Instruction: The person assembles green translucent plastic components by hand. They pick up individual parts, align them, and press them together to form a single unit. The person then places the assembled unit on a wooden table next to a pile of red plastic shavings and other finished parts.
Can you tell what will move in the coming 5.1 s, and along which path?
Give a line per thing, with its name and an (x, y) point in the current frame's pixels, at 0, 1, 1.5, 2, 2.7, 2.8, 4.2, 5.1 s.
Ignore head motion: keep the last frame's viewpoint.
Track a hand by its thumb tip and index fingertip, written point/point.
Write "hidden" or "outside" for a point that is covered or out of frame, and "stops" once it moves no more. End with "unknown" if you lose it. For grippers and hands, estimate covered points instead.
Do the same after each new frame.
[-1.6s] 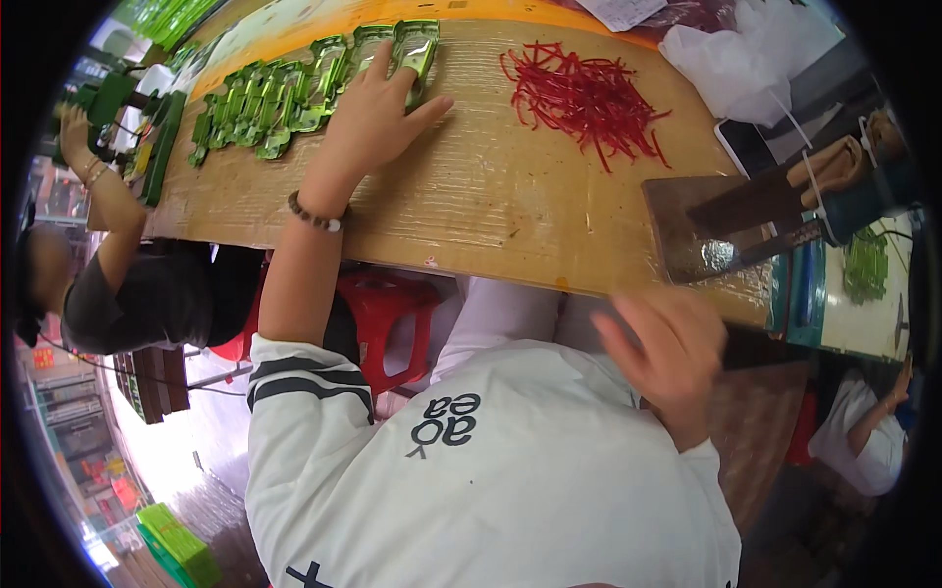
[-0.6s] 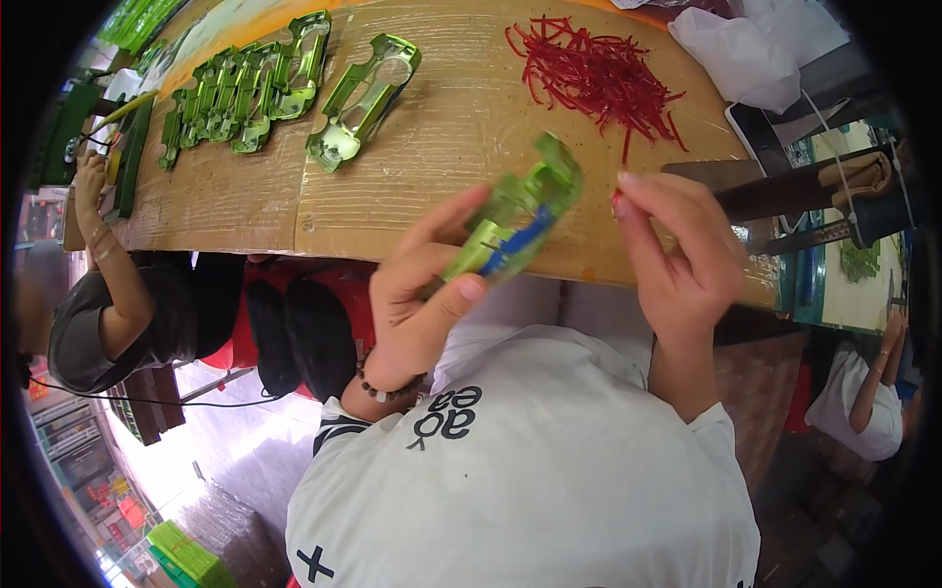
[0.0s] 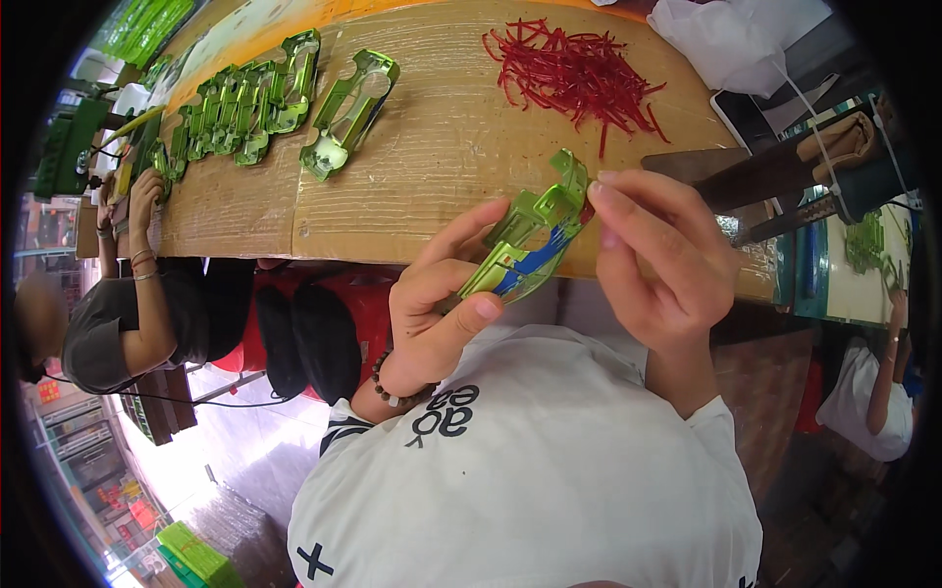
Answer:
green toy car shell: (530, 238) (516, 322) (521, 299) (536, 277) (674, 319) (693, 317) (766, 298) (770, 301)
thin red plastic strip: (589, 207) (597, 319) (598, 292) hidden hidden hidden hidden hidden
left hand: (496, 309)/(507, 284) (441, 262)/(522, 294) (454, 248)/(535, 270) (465, 237)/(539, 251) (579, 400)/(597, 314) (591, 373)/(602, 302) (690, 328)/(713, 231) (688, 333)/(715, 231)
right hand: (591, 226)/(598, 190) (589, 369)/(604, 330) (579, 334)/(595, 300) (583, 300)/(625, 246) (701, 272)/(653, 250) (716, 274)/(674, 253) (768, 263)/(704, 238) (775, 270)/(715, 245)

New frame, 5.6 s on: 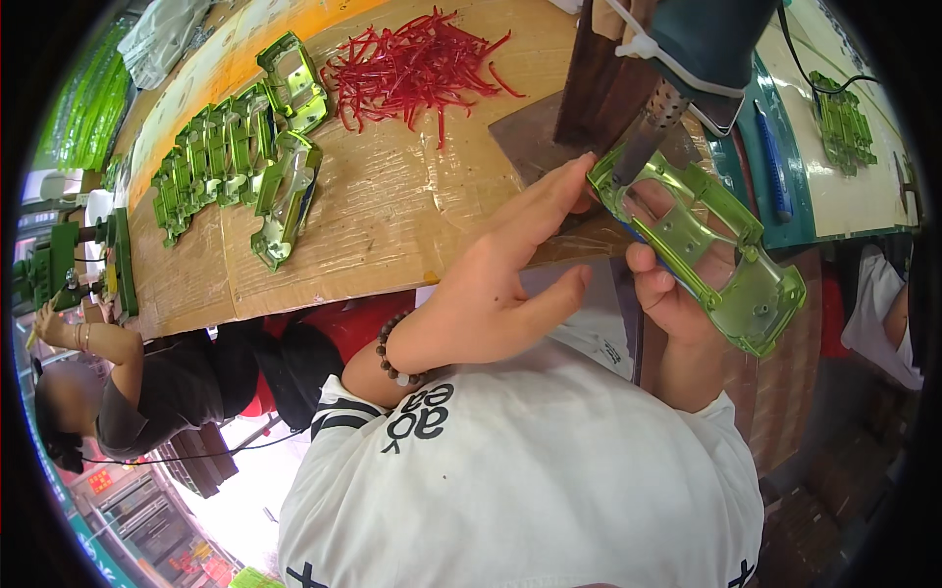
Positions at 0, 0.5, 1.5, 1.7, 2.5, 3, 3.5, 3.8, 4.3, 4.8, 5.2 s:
green toy car shell: (695, 247) (702, 251) (811, 138) (817, 127) hidden hidden hidden hidden hidden hidden hidden
green toy car shell: (287, 200) (287, 200) (287, 200) (287, 200) (316, 226) (299, 249) (356, 276) (353, 276) (345, 287) (363, 277) (397, 280)
thin red plastic strip: hidden hidden hidden hidden (424, 141) (387, 219) (356, 264) (358, 262) (361, 253) (381, 240) (421, 255)
left hand: (574, 280)/(586, 164) (580, 279)/(596, 160) (354, 211)/(325, 165) (314, 201)/(278, 171) (338, 253)/(311, 258) (335, 282)/(316, 284) (376, 335)/(375, 316) (379, 334)/(378, 315) (386, 347)/(383, 320) (405, 327)/(397, 309) (446, 356)/(419, 320)
right hand: (712, 186)/(633, 166) (716, 188)/(642, 169) (819, 128)/(820, 119) (825, 118)/(841, 107) (455, 194)/(437, 168) (424, 213)/(397, 199) (390, 256)/(337, 236) (395, 267)/(344, 251) (381, 307)/(347, 271) (376, 300)/(378, 252) (412, 342)/(434, 266)

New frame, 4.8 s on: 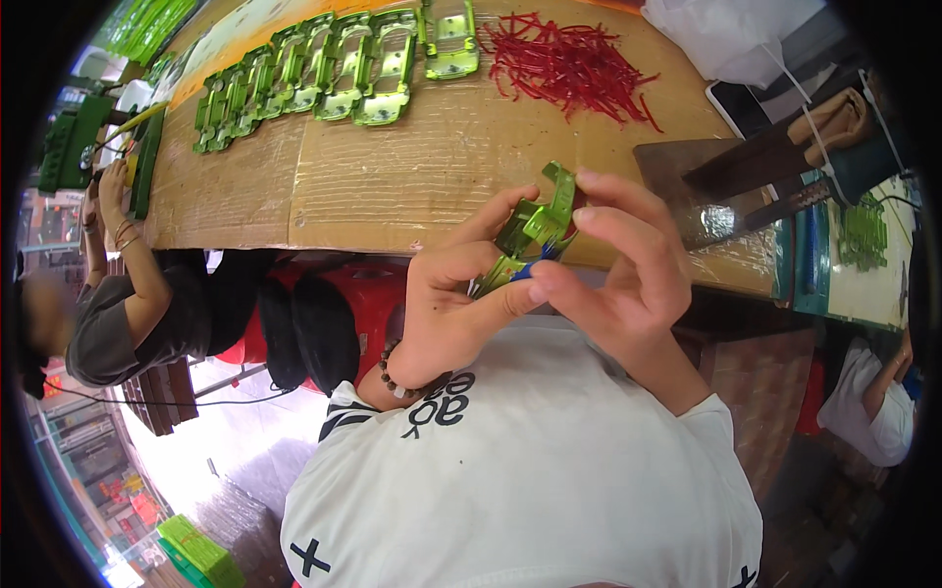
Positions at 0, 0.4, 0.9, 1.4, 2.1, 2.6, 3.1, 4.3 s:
green toy car shell: (530, 232) (574, 246) (745, 294) (764, 288) (779, 288) (773, 288) (773, 295) (766, 329)
thin red plastic strip: (577, 203) (618, 229) hidden hidden hidden hidden hidden hidden
left hand: (547, 295)/(528, 277) (572, 332)/(548, 293) (612, 314)/(622, 252) (671, 324)/(689, 206) (683, 344)/(720, 216) (697, 317)/(709, 207) (697, 320)/(718, 207) (644, 287)/(646, 188)
right hand: (533, 259)/(585, 212) (570, 308)/(636, 242) (736, 264)/(721, 233) (739, 245)/(708, 204) (752, 244)/(726, 213) (760, 237)/(741, 216) (768, 237)/(746, 228) (795, 300)/(754, 262)

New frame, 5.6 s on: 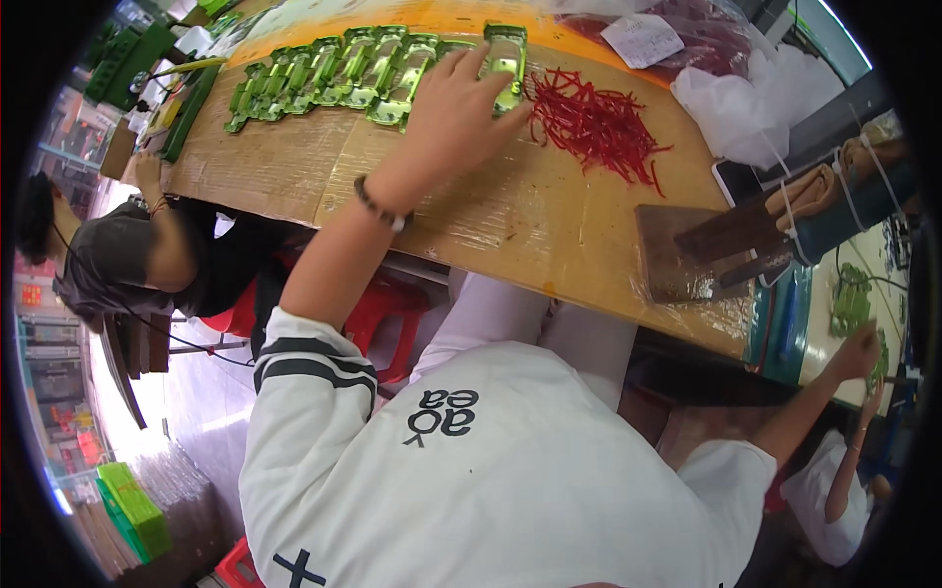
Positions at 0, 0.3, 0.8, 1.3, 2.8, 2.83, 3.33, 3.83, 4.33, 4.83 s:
green toy car shell: (503, 65) (503, 86) (482, 172) (473, 166) (528, 259) (527, 261) (515, 340) stops
thin red plastic strip: hidden hidden (598, 175) (579, 191) (589, 230) (589, 231) (596, 356) (590, 352) (587, 343) (588, 342)
left hand: (518, 109)/(499, 82) (525, 145)/(489, 128) (490, 212)/(461, 171) (485, 206)/(464, 162) (507, 316)/(506, 221) (505, 314)/(505, 220) (477, 296)/(557, 339) (469, 290)/(559, 345) (463, 287)/(553, 333) (473, 294)/(553, 347)
right hand: (868, 324)/(869, 332) (656, 405)/(670, 395) (612, 178)/(607, 165) (602, 194)/(599, 183) (578, 263)/(604, 235) (577, 266)/(604, 236) (592, 394)/(612, 355) (583, 397)/(592, 360) stops

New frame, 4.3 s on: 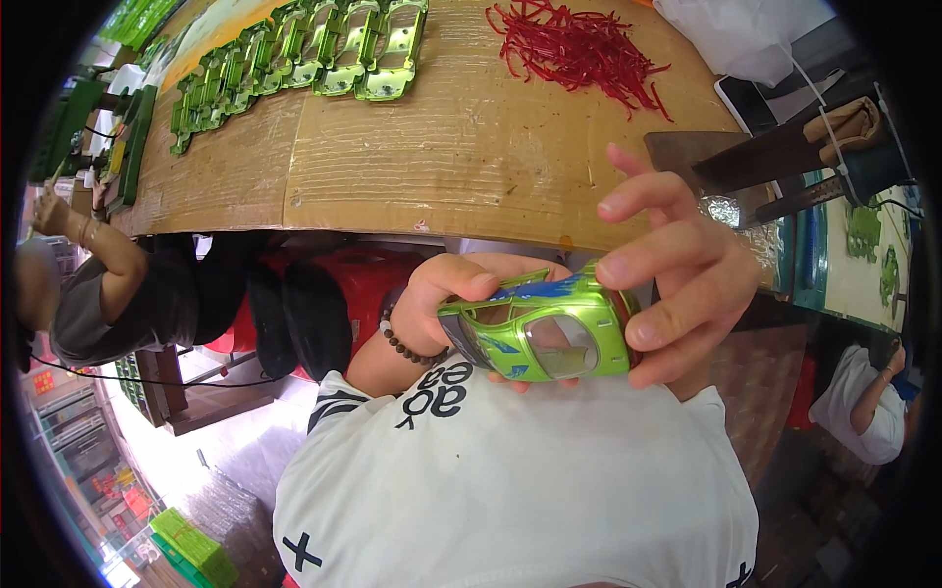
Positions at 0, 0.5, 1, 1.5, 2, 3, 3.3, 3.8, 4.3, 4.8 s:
green toy car shell: (537, 326) (539, 325) (560, 223) (585, 304) (735, 301) (767, 284) (773, 284) (769, 277) (769, 288) (774, 291)
left hand: (468, 267)/(579, 295) (481, 272)/(580, 310) (552, 296)/(511, 185) (329, 546)/(644, 583) (486, 545)/(723, 534) (680, 303)/(694, 203) (684, 317)/(701, 210) (684, 300)/(699, 206) (693, 300)/(719, 209) (701, 307)/(728, 214)
right hand: (632, 383)/(637, 344) (631, 376)/(637, 336) (563, 277)/(620, 175) (643, 300)/(618, 194) (743, 274)/(711, 236) (770, 242)/(713, 211) (766, 248)/(718, 214) (768, 242)/(737, 211) (784, 247)/(755, 215) (788, 251)/(759, 217)

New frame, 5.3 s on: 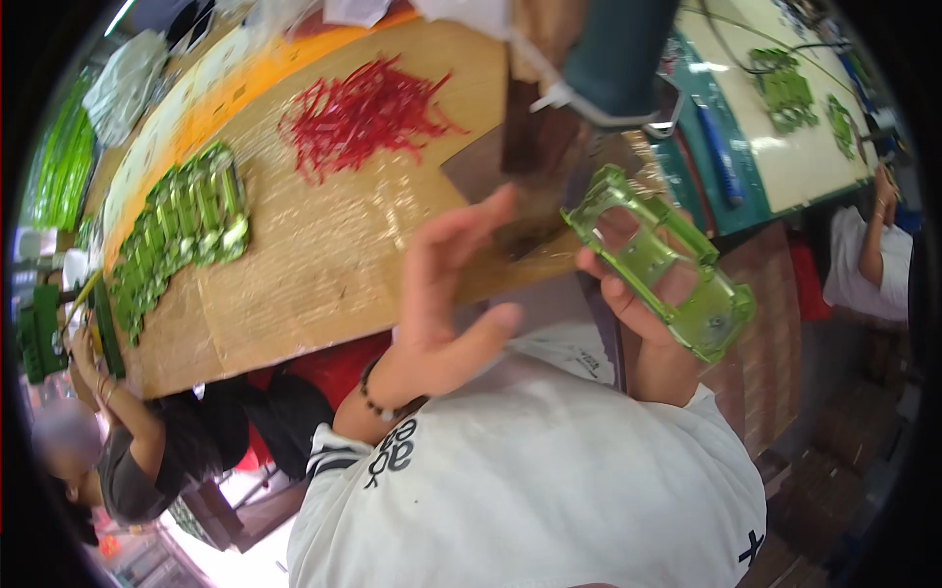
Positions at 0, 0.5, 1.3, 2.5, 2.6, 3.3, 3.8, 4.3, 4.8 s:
green toy car shell: (658, 265) (760, 103) hidden hidden hidden hidden hidden hidden hidden
green toy car shell: (224, 203) (224, 203) (258, 248) (313, 330) (324, 327) (346, 328) (350, 324) (335, 332) (570, 336)
left hand: (511, 316)/(476, 208) (325, 282)/(280, 231) (277, 260)/(249, 257) (364, 380)/(289, 327) (374, 381)/(298, 318) (386, 389)/(317, 300) (387, 382)/(326, 298) (400, 379)/(315, 308) (408, 393)/(391, 279)
right hand: (687, 208)/(614, 187) (768, 93)/(760, 91) (459, 331)/(450, 314) (368, 263)/(328, 264) (373, 269)/(329, 275) (388, 286)/(334, 291) (394, 287)/(338, 281) (350, 371)/(351, 300) (571, 254)/(497, 268)

